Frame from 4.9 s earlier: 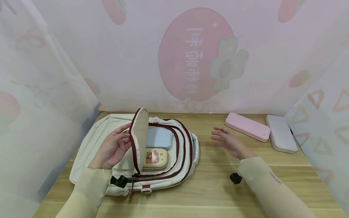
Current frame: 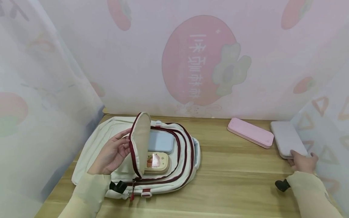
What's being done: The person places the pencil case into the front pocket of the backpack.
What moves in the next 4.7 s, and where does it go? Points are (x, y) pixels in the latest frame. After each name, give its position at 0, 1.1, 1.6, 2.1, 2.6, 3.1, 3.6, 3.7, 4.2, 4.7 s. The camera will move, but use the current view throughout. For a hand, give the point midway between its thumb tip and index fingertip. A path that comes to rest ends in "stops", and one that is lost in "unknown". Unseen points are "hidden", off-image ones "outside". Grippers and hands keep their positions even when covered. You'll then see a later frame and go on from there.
white pencil case: (288, 139) (292, 136) (284, 131) (275, 129) (264, 128) (253, 128) (242, 127) (241, 127) (232, 126) (224, 127)
right hand: (294, 150) (299, 145) (293, 140) (283, 135) (276, 133) (267, 133) (257, 130) (256, 129) (248, 127) (241, 126)

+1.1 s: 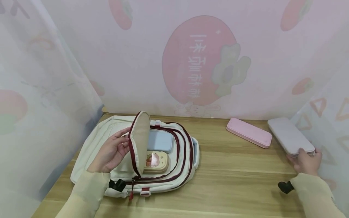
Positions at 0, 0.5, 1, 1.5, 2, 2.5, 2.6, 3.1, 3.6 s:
white pencil case: (291, 136) (283, 130) (273, 129) (263, 128) (252, 128) (241, 127) (240, 126) (231, 125) (223, 126)
right hand: (297, 146) (292, 140) (282, 136) (274, 133) (266, 133) (255, 130) (255, 129) (247, 127) (240, 125)

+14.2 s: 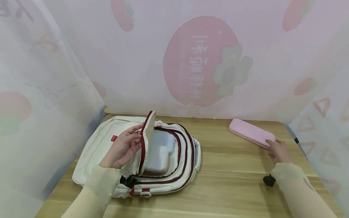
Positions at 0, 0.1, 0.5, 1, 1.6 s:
pink pencil case: (251, 133) (252, 133) (251, 133) (249, 134) (241, 141)
right hand: (265, 139) (264, 138) (262, 141) (260, 142) (253, 145)

